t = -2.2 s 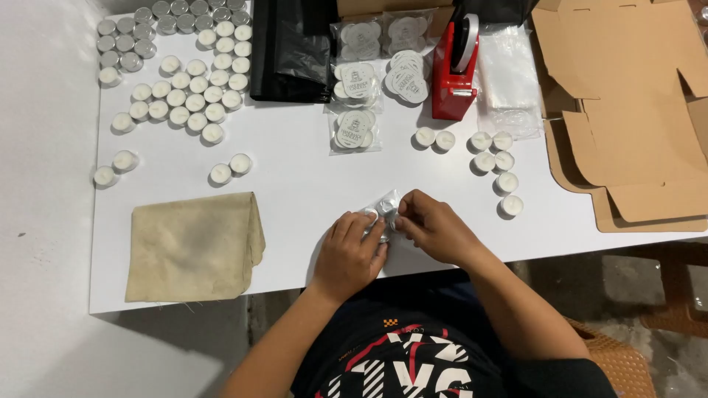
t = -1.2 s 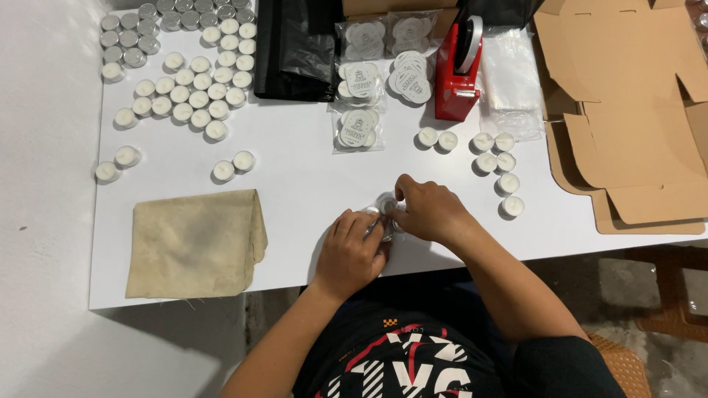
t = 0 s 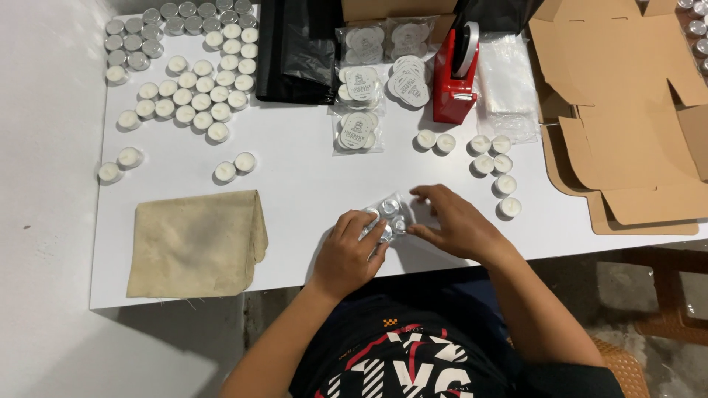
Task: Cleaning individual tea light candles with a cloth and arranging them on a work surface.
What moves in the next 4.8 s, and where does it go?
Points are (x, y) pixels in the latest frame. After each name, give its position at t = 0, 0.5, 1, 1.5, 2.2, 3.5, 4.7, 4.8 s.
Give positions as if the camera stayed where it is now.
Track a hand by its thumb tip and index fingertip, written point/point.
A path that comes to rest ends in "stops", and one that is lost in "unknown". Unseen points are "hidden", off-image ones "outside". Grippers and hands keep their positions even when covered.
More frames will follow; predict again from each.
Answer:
clear packet of tea lights with label: (384, 219) (382, 217) (383, 217) (381, 217) (379, 218) (356, 132) (362, 125) (362, 125)
left hand: (384, 243)/(384, 222) (376, 242)/(377, 231) (370, 234)/(355, 208) (370, 242)/(360, 198) (373, 230)/(359, 200) (350, 134)/(329, 117) (352, 149)/(342, 132) (351, 149)/(343, 134)
right hand: (409, 229)/(414, 194) (393, 220)/(397, 203) (407, 232)/(398, 214) (396, 235)/(397, 202) (395, 225)/(400, 211) (404, 214)/(414, 188) (529, 152)/(528, 147) (532, 148)/(528, 137)

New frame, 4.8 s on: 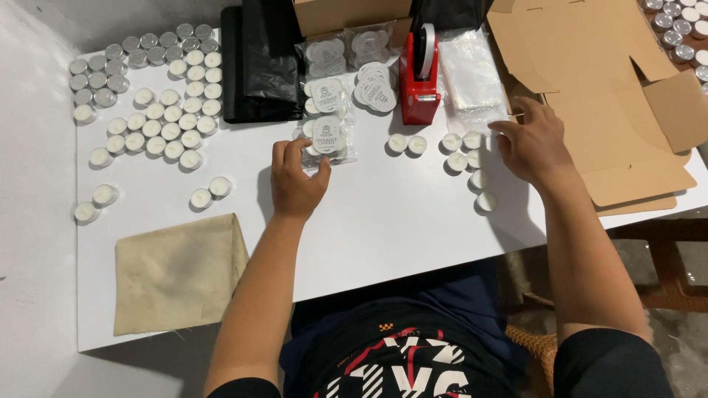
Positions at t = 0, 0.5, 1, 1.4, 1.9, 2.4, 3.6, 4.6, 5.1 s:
clear plastic bag: hidden (471, 75) (471, 73) (472, 71) (482, 77) (479, 100) (360, 198) stops
left hand: (321, 160)/(310, 146) (321, 162)/(313, 153) (321, 162)/(314, 153) (322, 163)/(314, 152) (324, 162)/(313, 149) (329, 162)/(320, 149) (379, 240)/(374, 230) (357, 230)/(361, 233) (360, 231)/(360, 231)
right hand: (502, 138)/(497, 128) (486, 100)/(487, 103) (492, 107)/(490, 107) (495, 106)/(493, 103) (522, 79)/(516, 80) (524, 85)/(530, 80) (389, 231)/(384, 229) (393, 224)/(377, 216) (377, 234)/(372, 227)

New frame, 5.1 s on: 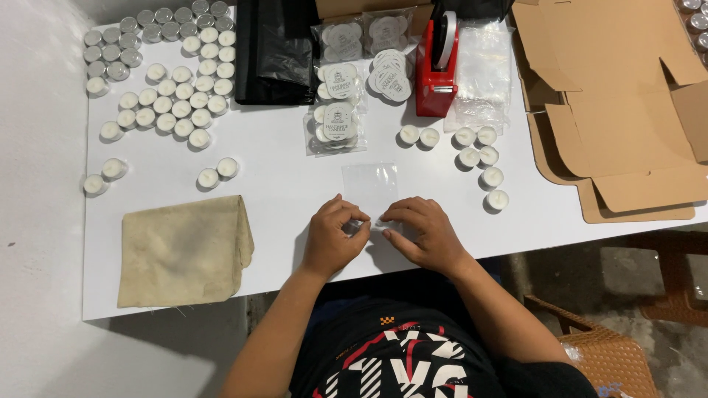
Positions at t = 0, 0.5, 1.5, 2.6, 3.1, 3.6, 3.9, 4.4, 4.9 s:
white tea light candle: (409, 134) (409, 134) (409, 134) (397, 240) (392, 220) (376, 177) stops
white tea light candle: (429, 136) (429, 136) (429, 136) (429, 136) (429, 136) (429, 136) (429, 136) (425, 192) (383, 228)
right hand: (385, 227)/(380, 219) (387, 223)/(382, 221) (397, 222)/(387, 212) (396, 247)/(392, 233) (400, 227)/(397, 219) (394, 230)/(393, 218) (422, 169)/(419, 148) (422, 198)/(417, 183) (392, 238)/(394, 229)

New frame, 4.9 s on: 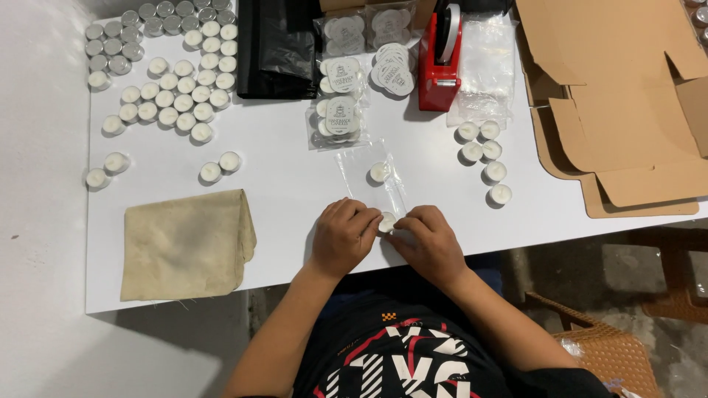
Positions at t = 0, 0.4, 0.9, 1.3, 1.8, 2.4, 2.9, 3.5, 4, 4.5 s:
white tea light candle: (386, 222) (353, 166) stops
white tea light candle: (501, 195) (501, 195) (500, 194) (395, 228) (390, 208) (378, 182) stops
white tea light candle: (496, 171) (496, 171) (496, 171) (496, 171) (496, 171) (490, 171) (390, 221) (362, 192) (351, 186) (351, 186)
right hand: (394, 233)/(396, 224) (396, 235)/(390, 220) (492, 202)/(501, 190) (394, 237)/(401, 229) (394, 226)/(393, 219) (476, 184)/(480, 166) (389, 233)/(392, 226) (391, 231)/(381, 201) (397, 220)/(395, 189) (398, 111)/(388, 84)

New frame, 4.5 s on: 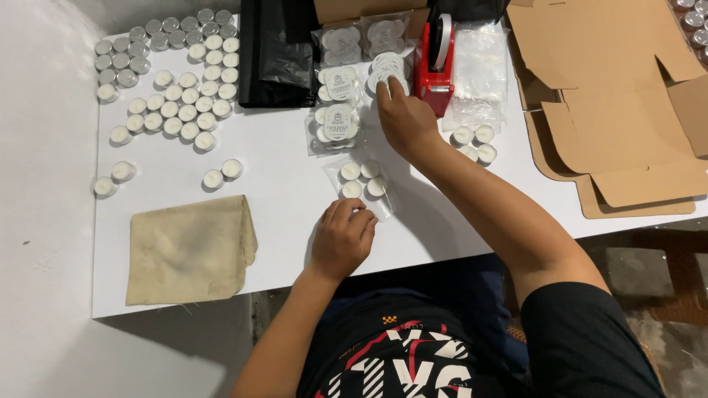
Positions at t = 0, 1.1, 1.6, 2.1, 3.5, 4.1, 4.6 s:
white printed paper label: (387, 83) (397, 103) (389, 238) (372, 208) (368, 186) (360, 173) (360, 173)
right hand: (396, 116)/(386, 90) (410, 112)/(398, 107) (402, 239)/(392, 235) (386, 228)/(379, 210) (388, 215)/(389, 192) (387, 196)/(385, 178) (386, 189)/(391, 186)

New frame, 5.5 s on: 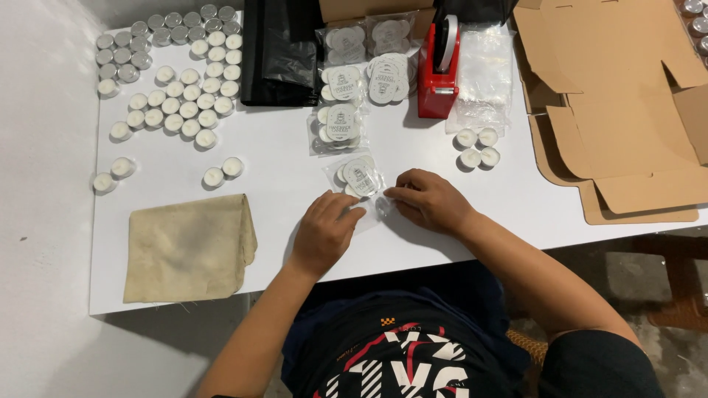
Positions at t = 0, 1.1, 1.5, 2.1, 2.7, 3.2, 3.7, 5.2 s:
clear plastic bag: (358, 184) (378, 197) (377, 197) (378, 197) (381, 202) (382, 206) (382, 208) (385, 212)
left hand: (351, 216)/(361, 213) (375, 193)/(374, 180) (368, 187)/(369, 178) (360, 183)/(361, 177) (360, 184)/(364, 181) (354, 192)/(365, 185) (365, 202)/(370, 205) (390, 230)/(389, 214)
right hand: (400, 200)/(391, 194) (398, 177)/(394, 174) (396, 180)/(395, 173) (397, 178)/(397, 173) (408, 181)/(397, 175) (405, 186)/(399, 183) (404, 208)/(402, 203) (407, 219)/(403, 215)

